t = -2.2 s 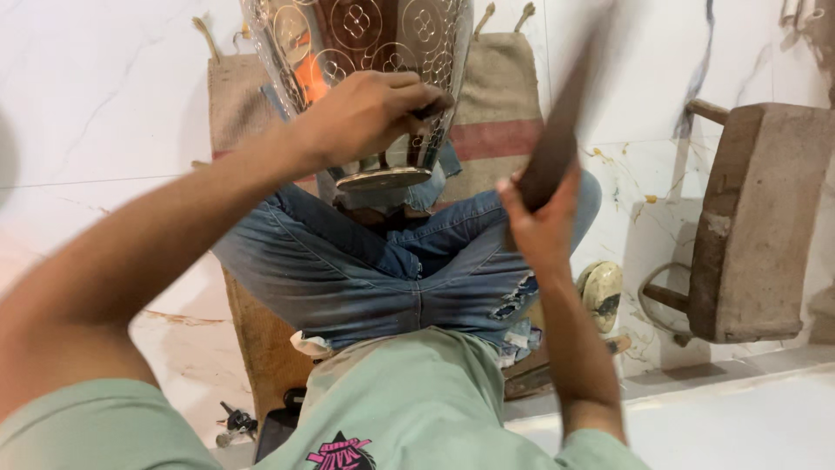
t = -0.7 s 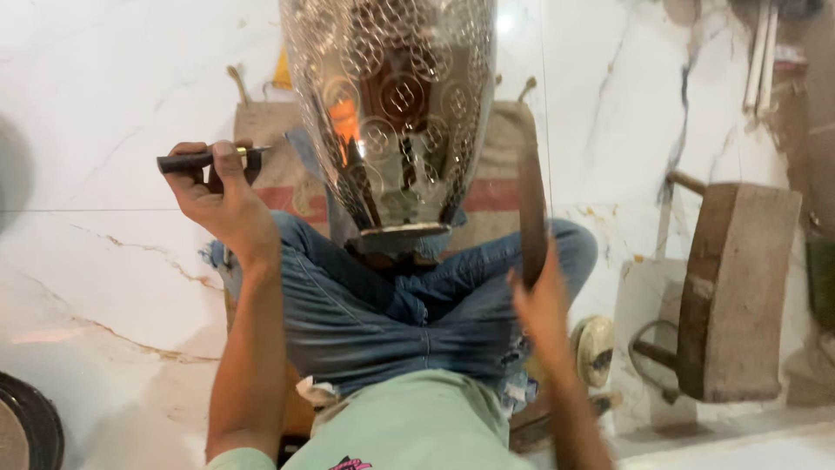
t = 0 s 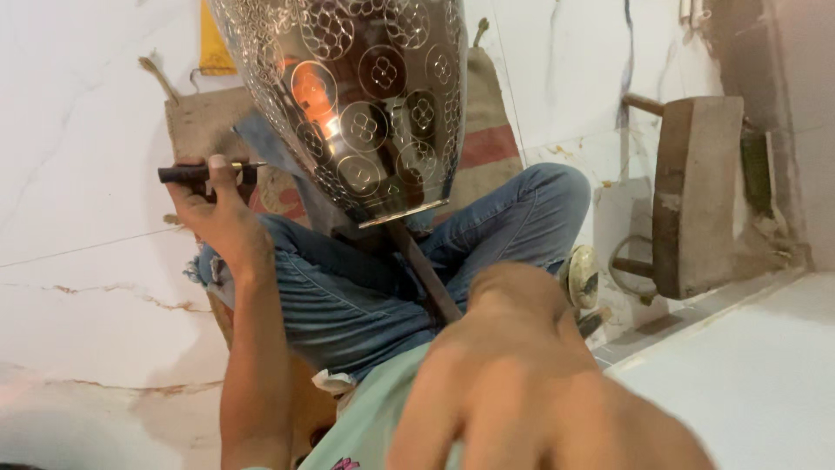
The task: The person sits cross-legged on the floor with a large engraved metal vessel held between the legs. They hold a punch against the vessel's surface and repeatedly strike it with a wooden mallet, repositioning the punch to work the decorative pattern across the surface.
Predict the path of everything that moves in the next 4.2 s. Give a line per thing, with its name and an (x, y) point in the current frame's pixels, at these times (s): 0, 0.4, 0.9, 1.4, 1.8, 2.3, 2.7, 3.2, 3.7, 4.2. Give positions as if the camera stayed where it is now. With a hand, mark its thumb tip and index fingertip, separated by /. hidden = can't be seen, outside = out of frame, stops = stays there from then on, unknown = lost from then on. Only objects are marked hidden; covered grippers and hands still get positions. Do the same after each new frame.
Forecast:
dark wooden mallet stick: (425, 275) (425, 275) (425, 275) (434, 254) (538, 188) (641, 113) (591, 80) (549, 172) (592, 114) (609, 167)
dark-handled engraving punch: (209, 172) (213, 164) (218, 166) (325, 128) (466, 128) (473, 133) (462, 131) (438, 156) (415, 180) (413, 182)
left hand: (215, 161)/(201, 162) (220, 153)/(208, 154) (228, 156)/(212, 158) (360, 131)/(337, 117) (469, 150)/(479, 109) (469, 151)/(484, 119) (464, 147)/(470, 116) (430, 176)/(427, 167) (425, 167)/(409, 171) (426, 170)/(416, 167)
right hand: outside (742, 457)/outside (766, 383)/(790, 379) (438, 293)/(436, 246) (515, 237)/(532, 192) (540, 175)/(586, 127) (563, 151)/(586, 96) (583, 149)/(539, 156) (582, 119)/(533, 109) (580, 172)/(544, 186)

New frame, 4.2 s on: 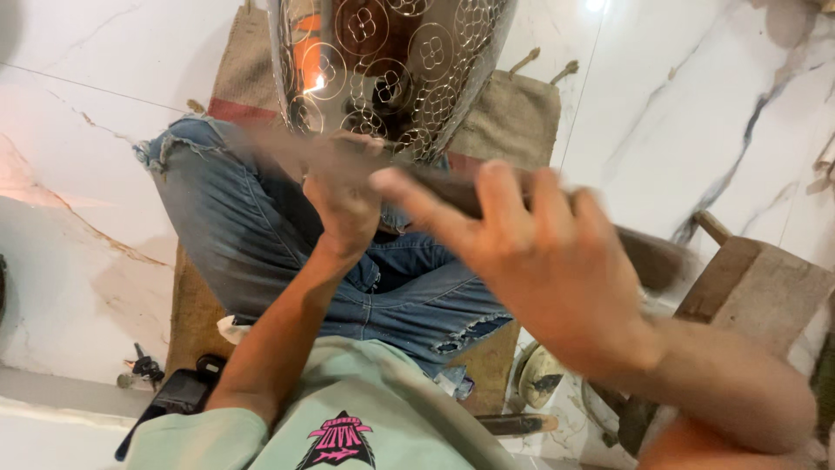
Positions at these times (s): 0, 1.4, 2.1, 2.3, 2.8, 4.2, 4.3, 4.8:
dark wooden mallet stick: (459, 198) (581, 155) (624, 100) (457, 110) (528, 140) (520, 160) (479, 182) (539, 186)
dark-handled engraving punch: (350, 154) (432, 126) (380, 125) (375, 139) (348, 154) (440, 123) (443, 136) (444, 131)
left hand: (372, 150)/(357, 140) (425, 147)/(451, 113) (394, 139)/(390, 115) (391, 146)/(380, 135) (374, 149)/(345, 138) (429, 146)/(456, 106) (428, 155)/(456, 129) (431, 154)/(462, 126)
right hand: (459, 203)/(374, 182) (507, 215)/(549, 172) (530, 164)/(604, 89) (553, 179)/(502, 120) (527, 172)/(473, 114) (487, 224)/(536, 168) (471, 237)/(523, 190) (481, 228)/(530, 192)

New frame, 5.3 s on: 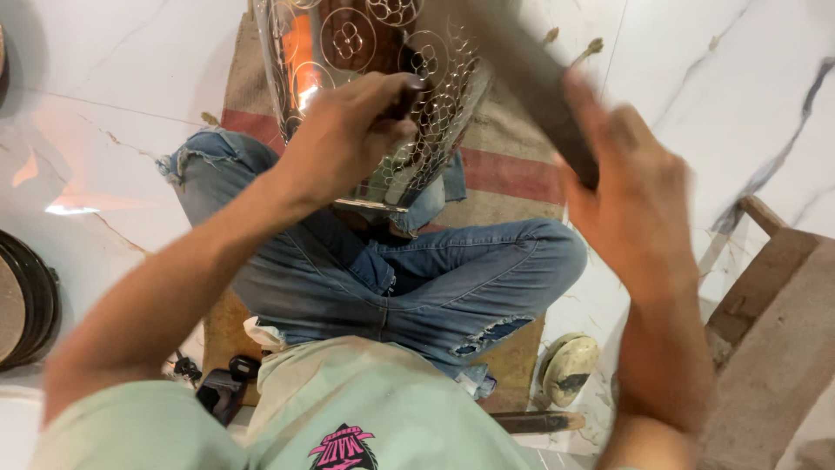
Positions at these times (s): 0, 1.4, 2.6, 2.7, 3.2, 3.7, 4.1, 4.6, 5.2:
dark wooden mallet stick: (541, 94) (504, 106) (510, 173) (608, 152) (520, 71) (481, 89) (427, 66) (562, 133) (485, 198)
dark-handled engraving punch: (402, 99) (367, 120) (456, 129) (454, 120) (374, 99) (342, 130) (363, 124) (439, 110) (465, 138)
left hand: (405, 131)/(410, 89) (388, 122)/(375, 112) (434, 149)/(469, 125) (439, 144)/(474, 114) (396, 114)/(385, 77) (370, 127)/(336, 111) (390, 113)/(379, 91) (436, 133)/(451, 96) (446, 155)/(474, 137)
right hand: (565, 167)/(554, 88) (490, 166)/(453, 67) (494, 218)/(555, 182) (501, 209)/(568, 166) (535, 137)/(504, 37) (499, 138)/(437, 66) (480, 136)/(430, 32) (533, 176)/(572, 106) (470, 243)/(520, 204)

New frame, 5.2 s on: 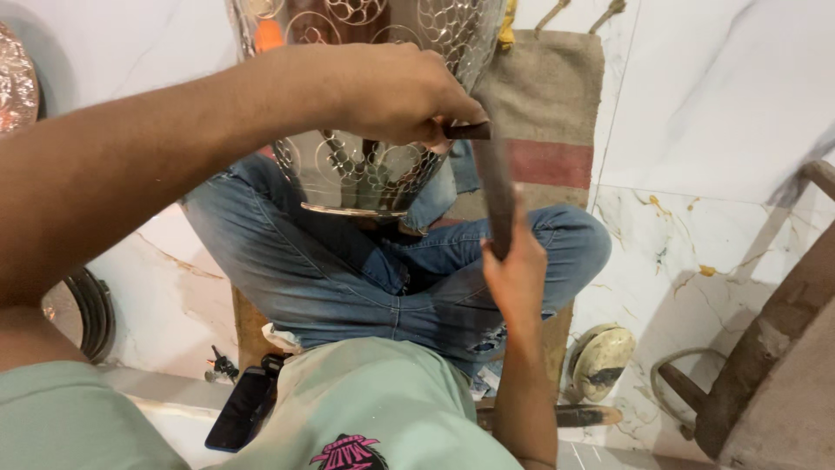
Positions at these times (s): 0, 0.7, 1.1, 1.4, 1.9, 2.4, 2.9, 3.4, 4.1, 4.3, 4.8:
dark wooden mallet stick: (496, 189) (619, 74) (492, 75) (448, 66) (533, 102) (538, 199) (581, 191) (521, 191) (360, 37) (338, 62) (539, 100)
dark-handled engraving punch: (461, 132) (407, 83) (344, 114) (359, 108) (437, 103) (209, 14) (177, 161) (311, 65) (317, 113) (324, 113) (395, 93)
left hand: (441, 152)/(472, 129) (409, 111)/(415, 63) (373, 116)/(343, 91) (380, 115)/(365, 86) (428, 129)/(453, 84) (228, 24)/outside (214, 158)/(180, 144) (357, 87)/(318, 30) (350, 111)/(320, 99) (359, 110)/(337, 95) (403, 122)/(412, 83)
right hand: (484, 237)/(534, 193) (571, 150)/(573, 73) (561, 120)/(491, 46) (484, 147)/(464, 2) (538, 157)/(599, 69) (514, 252)/(557, 203) (513, 254)/(586, 217) (479, 251)/(542, 198) (439, 138)/outside (384, 143)/outside (541, 153)/(584, 47)

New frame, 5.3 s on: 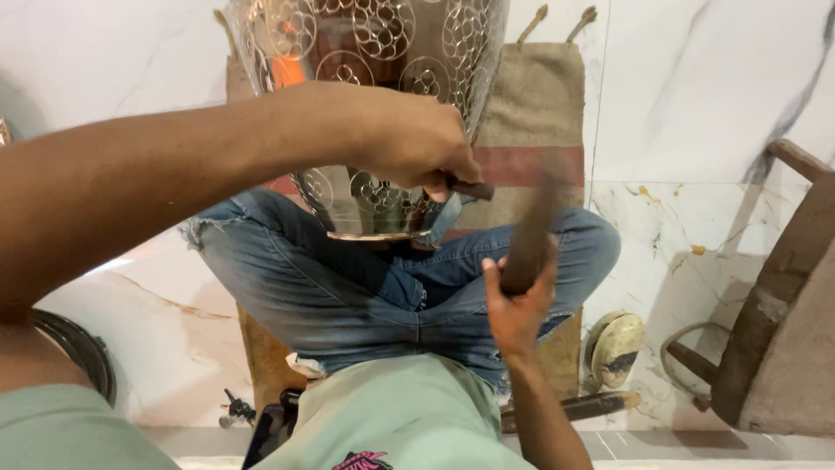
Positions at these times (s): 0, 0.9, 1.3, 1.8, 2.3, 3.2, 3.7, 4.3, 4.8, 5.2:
dark wooden mallet stick: (532, 235) (537, 190) (495, 121) (496, 96) (533, 133) (529, 132) (615, 148) (523, 182) (468, 186) (528, 189)
dark-handled engraving punch: (467, 187) (464, 141) (358, 153) (394, 130) (438, 108) (368, 145) (416, 146) (388, 160) (361, 173) (417, 158)
left hand: (442, 200)/(453, 189) (454, 150)/(470, 121) (389, 156)/(355, 133) (413, 150)/(401, 122) (442, 139)/(436, 98) (396, 158)/(378, 122) (425, 169)/(429, 134) (408, 170)/(393, 142) (390, 172)/(372, 164) (423, 179)/(424, 148)
right hand: (490, 263)/(546, 237) (515, 244)/(570, 202) (566, 189)/(523, 110) (563, 136)/(516, 61) (548, 197)/(579, 122) (537, 180)/(546, 108) (550, 186)/(614, 126) (544, 198)/(521, 159) (541, 210)/(483, 176) (549, 218)/(548, 180)

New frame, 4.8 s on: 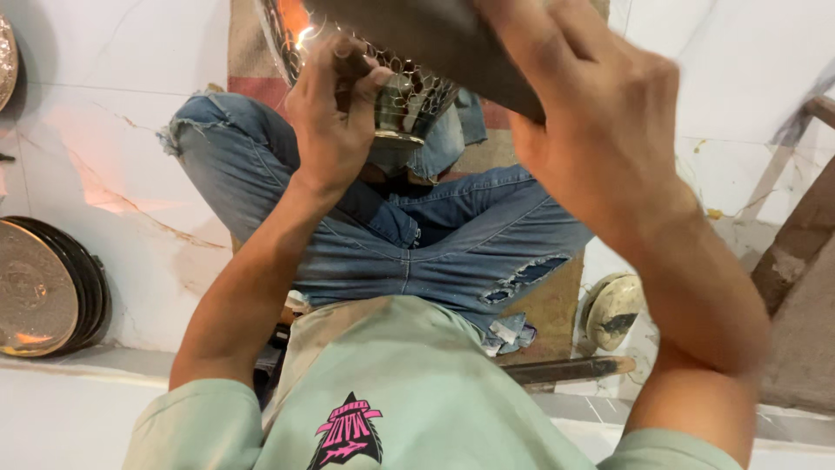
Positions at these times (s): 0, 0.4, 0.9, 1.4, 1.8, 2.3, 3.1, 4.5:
dark wooden mallet stick: (463, 52) (535, 81) (599, 172) (524, 110) (617, 64) (482, 46) (573, 78) (546, 189)
dark-handled engraving punch: (350, 63) (414, 49) (457, 104) (433, 43) (433, 47) (363, 50) (432, 66) (198, 146)
left hand: (383, 67)/(362, 51) (420, 78)/(421, 34) (439, 118)/(473, 99) (426, 74)/(447, 27) (421, 73)/(437, 36) (392, 66)/(369, 34) (428, 88)/(440, 48) (214, 136)/(198, 129)
right hand: (547, 94)/(479, 26) (557, 125)/(559, 60) (498, 195)/(565, 170) (497, 178)/(549, 127) (547, 116)/(599, 55) (529, 78)/outside (554, 155)/(570, 83) (504, 228)/(559, 188)

